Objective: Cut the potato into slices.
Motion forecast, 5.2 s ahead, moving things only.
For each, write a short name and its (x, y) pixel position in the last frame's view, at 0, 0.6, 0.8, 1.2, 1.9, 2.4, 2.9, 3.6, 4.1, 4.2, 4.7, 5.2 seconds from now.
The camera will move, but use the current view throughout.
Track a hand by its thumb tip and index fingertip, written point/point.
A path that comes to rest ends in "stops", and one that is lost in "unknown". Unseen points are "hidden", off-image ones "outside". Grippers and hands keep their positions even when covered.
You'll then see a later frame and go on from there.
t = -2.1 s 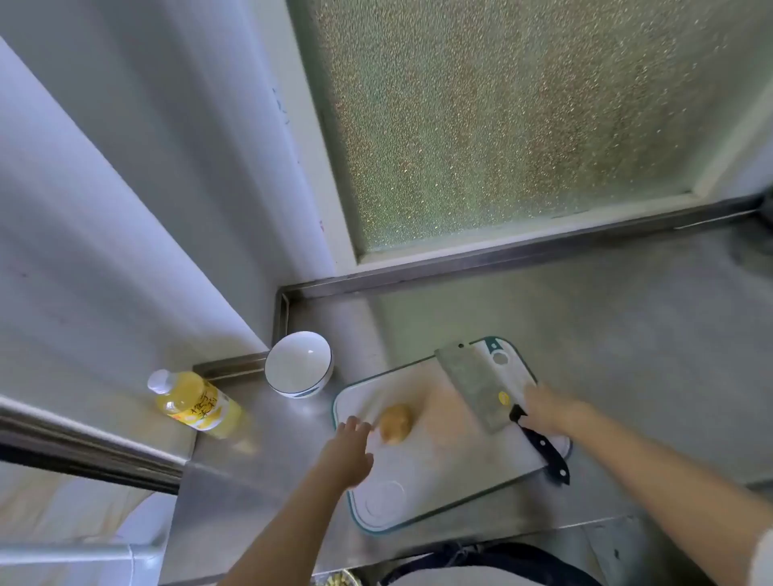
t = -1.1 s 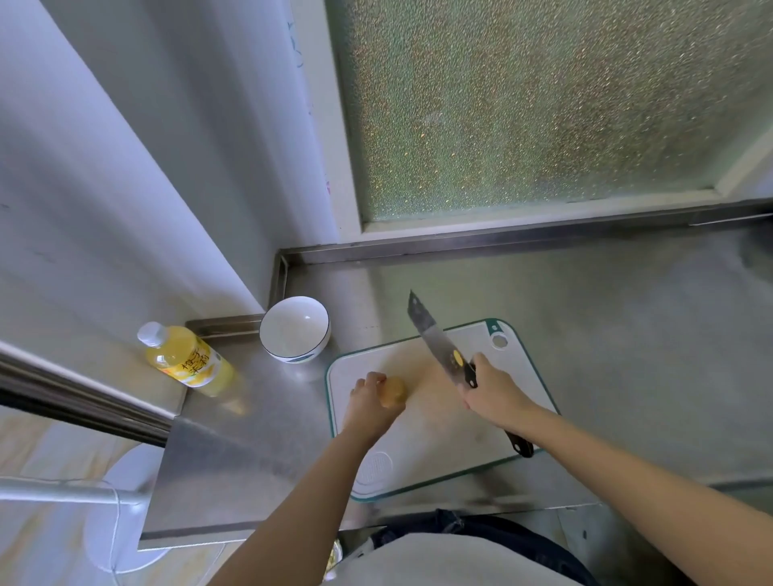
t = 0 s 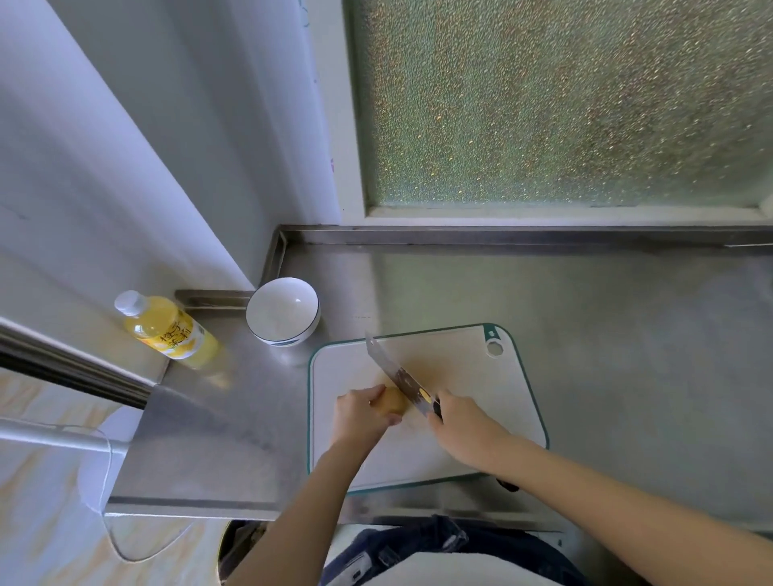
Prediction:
kitchen cleaver with black handle: (417, 391) (410, 385) (430, 408) (423, 404) (421, 391) (422, 406) (403, 381) (415, 401) (412, 400) (415, 399) stops
right hand: (426, 408)/(432, 415) (419, 401)/(426, 410) (444, 422)/(450, 432) (436, 421)/(447, 435) (430, 408)/(430, 418) (435, 420)/(438, 434) (412, 396)/(415, 406) (427, 416)/(433, 434) (421, 414)/(425, 419) (424, 413)/(428, 418) (429, 414)/(433, 426) (427, 414)/(432, 429)

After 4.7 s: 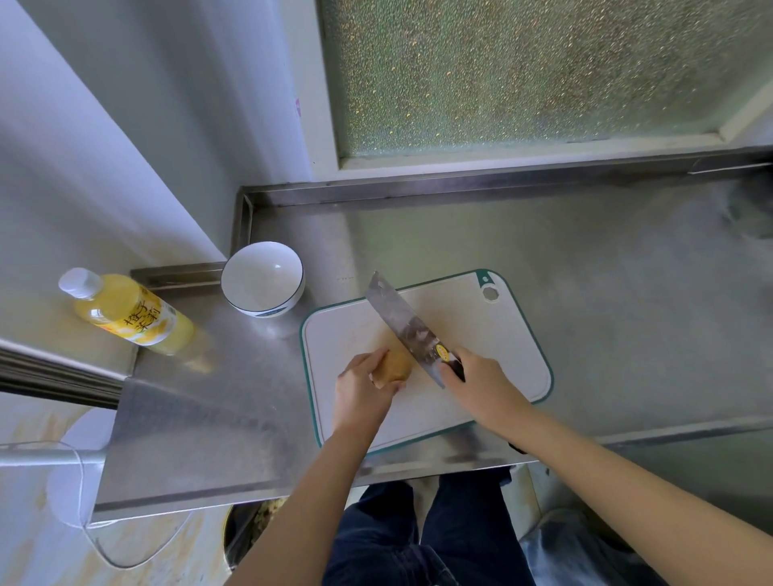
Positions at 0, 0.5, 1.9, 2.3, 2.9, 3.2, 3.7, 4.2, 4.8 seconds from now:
kitchen cleaver with black handle: (429, 350) (426, 354) (415, 356) (413, 354) (437, 333) (429, 338) (433, 341) (422, 332) (431, 339)
potato: (393, 366) (392, 367) (395, 364) (394, 366) (400, 352) stops
left hand: (403, 382)/(388, 347) (402, 381)/(388, 347) (402, 377)/(399, 342) (399, 378)/(397, 344) (410, 367)/(394, 332) (409, 365)/(390, 332) (408, 359)/(393, 335) (406, 359)/(394, 336) (403, 350)/(398, 337)
right hand: (440, 363)/(445, 374) (438, 363)/(444, 378) (425, 368)/(431, 382) (424, 368)/(428, 378) (443, 336)/(449, 359) (443, 332)/(444, 363) (445, 354)/(452, 368) (432, 344)/(439, 361) (440, 347)/(452, 369)

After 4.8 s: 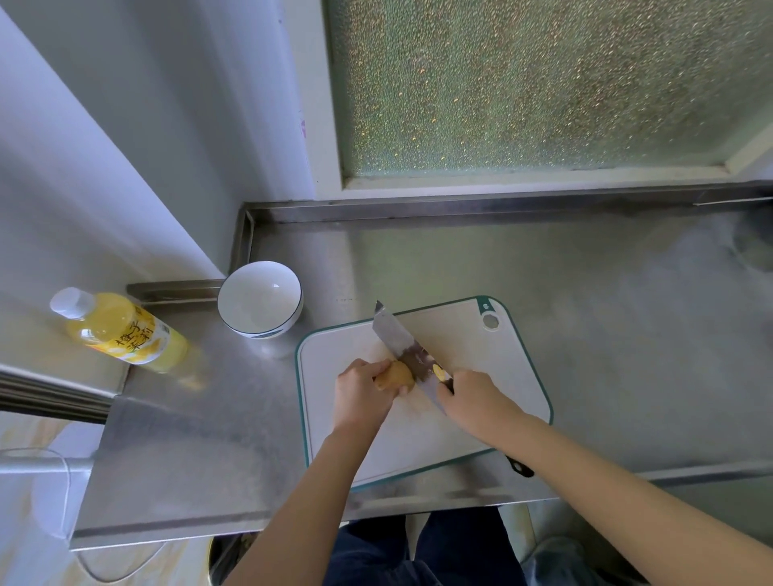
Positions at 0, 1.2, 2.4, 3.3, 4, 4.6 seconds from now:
kitchen cleaver with black handle: (429, 371) (415, 369) (423, 373) (441, 394) (418, 368) (432, 391)
right hand: (437, 379)/(449, 404) (421, 382)/(427, 391) (433, 385)/(442, 400) (455, 407)/(469, 425) (429, 384)/(441, 404) (444, 404)/(457, 426)

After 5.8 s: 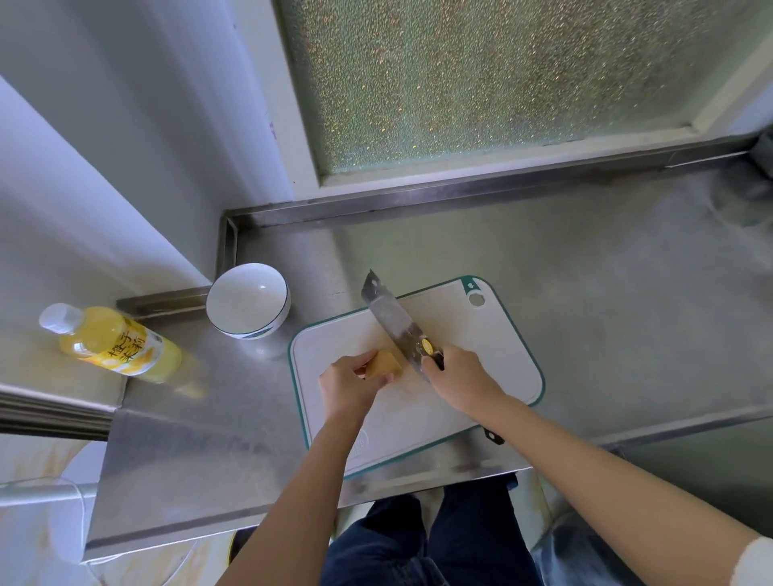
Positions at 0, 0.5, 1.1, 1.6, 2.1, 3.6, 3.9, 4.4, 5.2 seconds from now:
kitchen cleaver with black handle: (414, 343) (409, 349) (404, 347) (410, 359) (417, 370) (391, 346) (401, 352) (413, 361) (407, 353)
right hand: (427, 357)/(436, 374) (419, 360)/(428, 373) (417, 357)/(426, 373) (421, 369)/(436, 388) (429, 378)/(440, 400) (400, 361)/(407, 379) (411, 368)/(422, 389) (425, 376)/(439, 391) (418, 363)/(430, 379)

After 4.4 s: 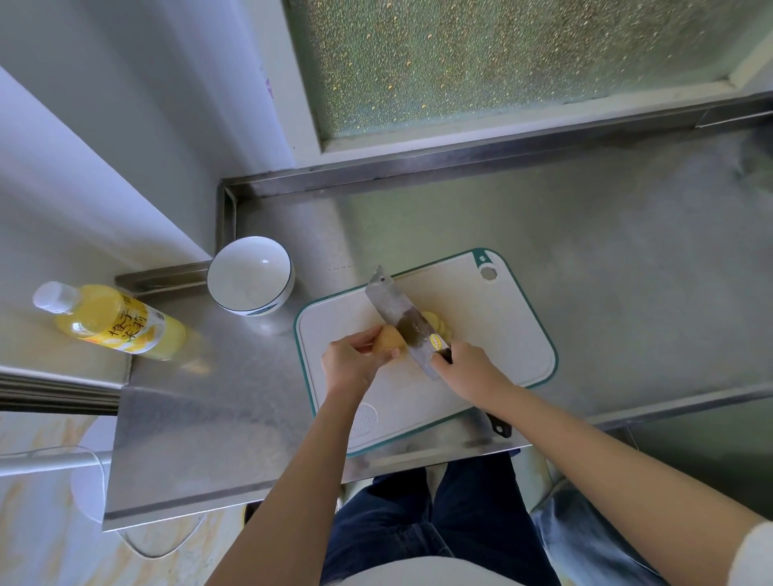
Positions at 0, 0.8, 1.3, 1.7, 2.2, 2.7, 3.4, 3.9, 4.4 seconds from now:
kitchen cleaver with black handle: (423, 338) (417, 331) (415, 333) (400, 320) (430, 350) (400, 323) (428, 353) (408, 341) (414, 341)
right hand: (435, 353)/(450, 369) (429, 341)/(441, 357) (426, 343)/(436, 355) (410, 326)/(418, 338) (440, 359)/(458, 382) (408, 339)/(418, 356) (439, 360)/(454, 378) (417, 353)/(426, 369) (421, 352)/(429, 362)

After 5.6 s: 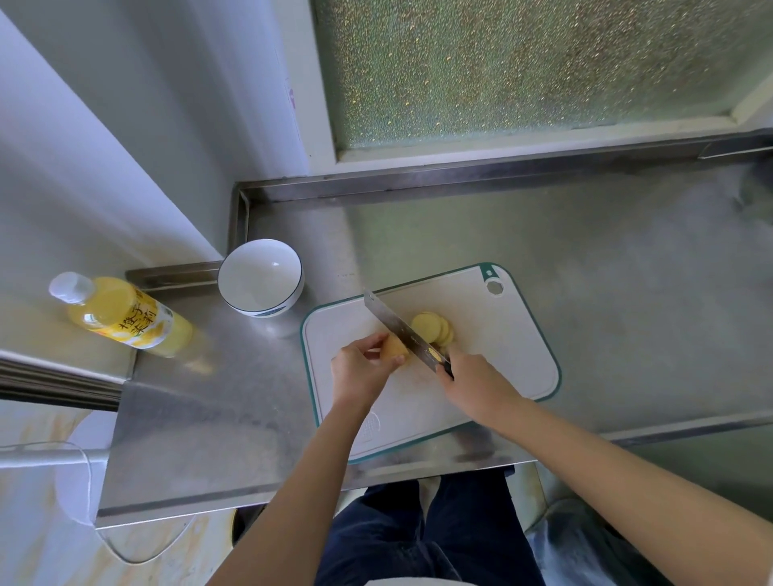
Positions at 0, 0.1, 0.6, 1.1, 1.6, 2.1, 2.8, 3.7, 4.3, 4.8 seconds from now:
kitchen cleaver with black handle: (426, 352) (428, 349) (434, 338) (435, 341) (420, 326) (441, 353) (421, 329) (424, 347) (433, 343) (439, 341)
right hand: (438, 362)/(444, 368) (440, 361)/(446, 366) (446, 352)/(450, 364) (446, 354)/(452, 366) (430, 337)/(435, 351) (453, 365)/(467, 385) (424, 345)/(437, 362) (427, 360)/(438, 377) (445, 354)/(463, 368) (450, 355)/(464, 371)

